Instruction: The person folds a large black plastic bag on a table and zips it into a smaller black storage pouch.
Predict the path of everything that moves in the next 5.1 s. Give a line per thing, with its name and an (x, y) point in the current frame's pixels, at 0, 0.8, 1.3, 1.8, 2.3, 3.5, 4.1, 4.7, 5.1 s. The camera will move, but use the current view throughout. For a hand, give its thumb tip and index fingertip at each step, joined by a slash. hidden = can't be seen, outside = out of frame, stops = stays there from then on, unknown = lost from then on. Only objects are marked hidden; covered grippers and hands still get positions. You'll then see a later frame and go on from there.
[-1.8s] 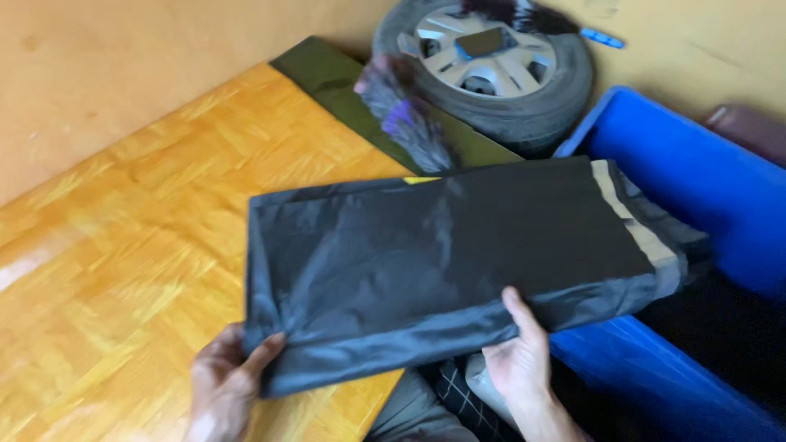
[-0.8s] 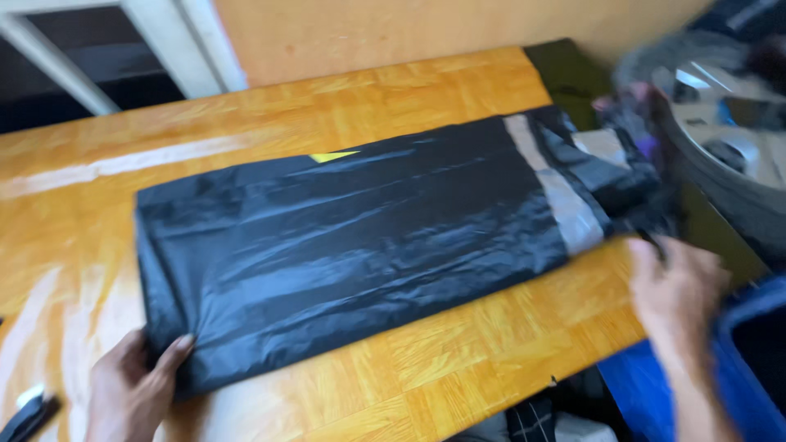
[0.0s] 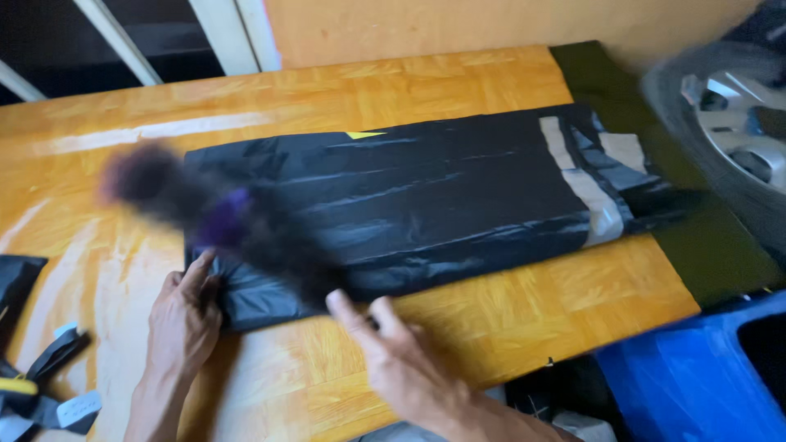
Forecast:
large folded black plastic bag: (418, 206) (405, 213) (396, 220) (410, 214) (385, 224) (402, 221) (405, 217) (404, 208) (406, 206)
purple and grey feather duster with green handle: (252, 236) (502, 184) (573, 179) (353, 198) (406, 179) (406, 177) (531, 170) (371, 192) (235, 307)
left hand: (209, 292)/(213, 267) (211, 282)/(214, 253) (212, 282)/(217, 255) (209, 284)/(214, 254) (199, 288)/(209, 257) (233, 175)/(226, 176) (235, 175)/(225, 178) (238, 175)/(232, 176) (237, 175)/(232, 177)
right hand: (384, 339)/(343, 297) (532, 306)/(521, 252) (606, 272)/(591, 233) (415, 300)/(401, 258) (471, 283)/(454, 239) (482, 285)/(465, 241) (581, 276)/(579, 232) (450, 309)/(435, 264) (392, 369)/(357, 339)

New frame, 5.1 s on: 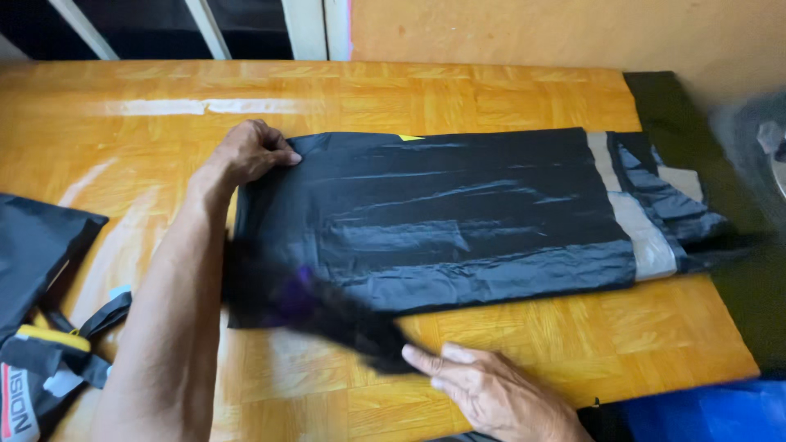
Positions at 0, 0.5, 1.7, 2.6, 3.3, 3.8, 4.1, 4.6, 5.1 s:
large folded black plastic bag: (461, 215) (465, 219) (429, 224) (424, 221) (451, 217) (450, 221) (440, 224) (440, 226) (431, 217)
purple and grey feather duster with green handle: (317, 307) (445, 234) (634, 203) (768, 214) (736, 169) stops
left hand: (297, 161)/(292, 163) (296, 164)/(290, 137) (374, 196)/(340, 155) (374, 196)/(340, 155) (361, 194)/(329, 156) (333, 177)/(291, 150) (335, 178)/(291, 150) (339, 177)/(292, 146) (344, 173)/(297, 146)
right hand: (442, 385)/(409, 348) (533, 342)/(508, 301) (609, 352)/(608, 297) (760, 310)/(772, 281) (364, 184)/(361, 154) (396, 172)/(409, 140) (495, 146)/(521, 129) (515, 145)/(537, 124) (377, 268)/(378, 202)

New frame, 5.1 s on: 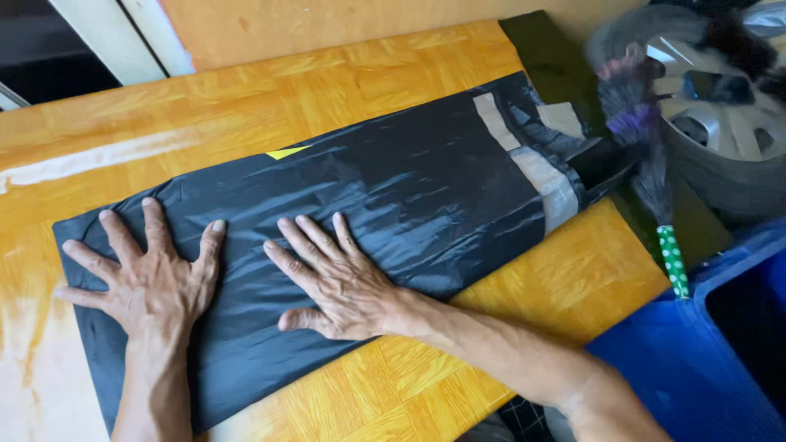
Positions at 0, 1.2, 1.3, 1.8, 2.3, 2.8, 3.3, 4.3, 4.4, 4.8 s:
large folded black plastic bag: (338, 239) (381, 241) (390, 245) (390, 240) (397, 237) (388, 245) (392, 243) (392, 237) stops
left hand: (217, 222)/(149, 202) (234, 232)/(171, 208) (242, 229)/(180, 208) (219, 221)/(146, 197) (171, 205)/(112, 196) (421, 292)/(360, 242) (233, 367)/(150, 350) (298, 264)/(256, 224) (319, 234)/(285, 196) (311, 228)/(271, 183)
right hand: (287, 326)/(268, 246) (315, 202)/(317, 159) (322, 205)/(324, 161) (313, 206)/(317, 158) stops

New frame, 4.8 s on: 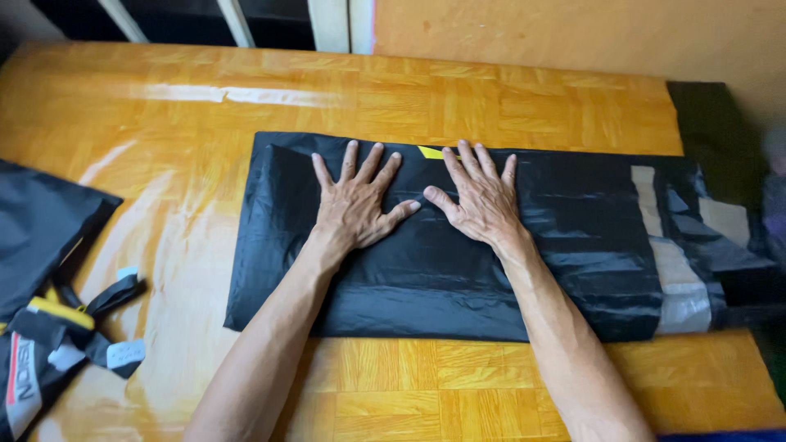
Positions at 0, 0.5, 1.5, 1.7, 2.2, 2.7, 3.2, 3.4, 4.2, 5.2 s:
large folded black plastic bag: (479, 239) (480, 245) (451, 250) (447, 248) (439, 247) (445, 244) (436, 242) (450, 247) (475, 243) (469, 245)
left hand: (418, 205)/(398, 158) (399, 193)/(396, 158) (406, 195)/(401, 157) (413, 195)/(400, 157) (415, 196)/(403, 158) (415, 197)/(403, 159) (413, 194)/(400, 158) (411, 195)/(399, 156) (373, 172)/(336, 140) (530, 326)/(499, 246)
right hand: (425, 188)/(444, 152) (390, 191)/(412, 149) (401, 242)/(427, 185) (454, 252)/(478, 197) (539, 290)/(579, 219) (568, 318)/(595, 260) (713, 282)/(748, 275) (614, 225)/(654, 187) (404, 185)/(424, 149) (397, 194)/(419, 149)

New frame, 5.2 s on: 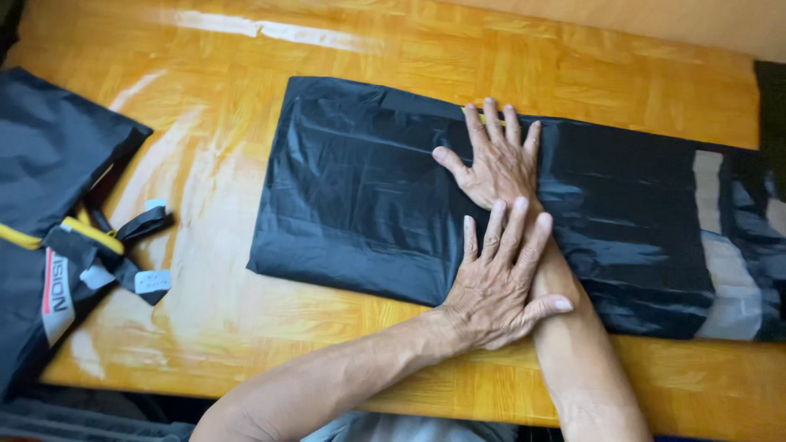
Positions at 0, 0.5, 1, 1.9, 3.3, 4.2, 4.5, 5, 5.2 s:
large folded black plastic bag: (510, 215) (512, 210) (518, 214) (521, 217) (530, 223) (527, 220) (533, 221) (526, 219) (527, 224)
left hand: (566, 306)/(545, 219) (433, 267)/(389, 197) (301, 224)/(242, 185) (390, 166)/(345, 111) (407, 111)/(386, 81) (441, 105)/(404, 64) (374, 100)/(330, 71) (409, 190)/(368, 141) (305, 164)/(257, 133)

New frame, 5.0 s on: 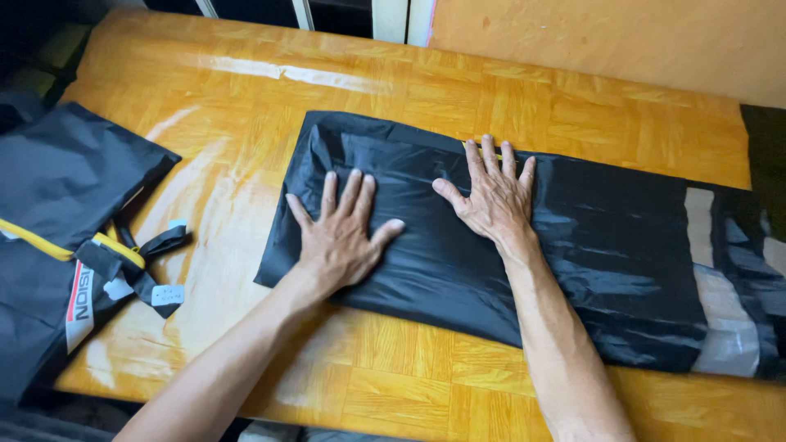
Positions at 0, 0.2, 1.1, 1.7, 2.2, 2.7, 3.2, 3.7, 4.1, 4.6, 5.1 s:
large folded black plastic bag: (516, 246) (518, 251) (515, 246) (491, 245) (490, 241) (480, 243) (473, 233) (470, 240) (465, 236) (474, 240) (479, 242)
left hand: (404, 215)/(368, 171) (310, 191)/(268, 162) (446, 182)/(433, 143) (456, 170)/(441, 131) stops
right hand: (437, 180)/(470, 142) (436, 180)/(470, 142) (442, 182)/(473, 143) (558, 176)/(594, 158) (443, 219)/(479, 173) (555, 231)/(600, 200) (578, 305)/(611, 250) (636, 306)/(672, 271) (756, 337)/outside (577, 228)/(609, 177) (646, 201)/(677, 184)

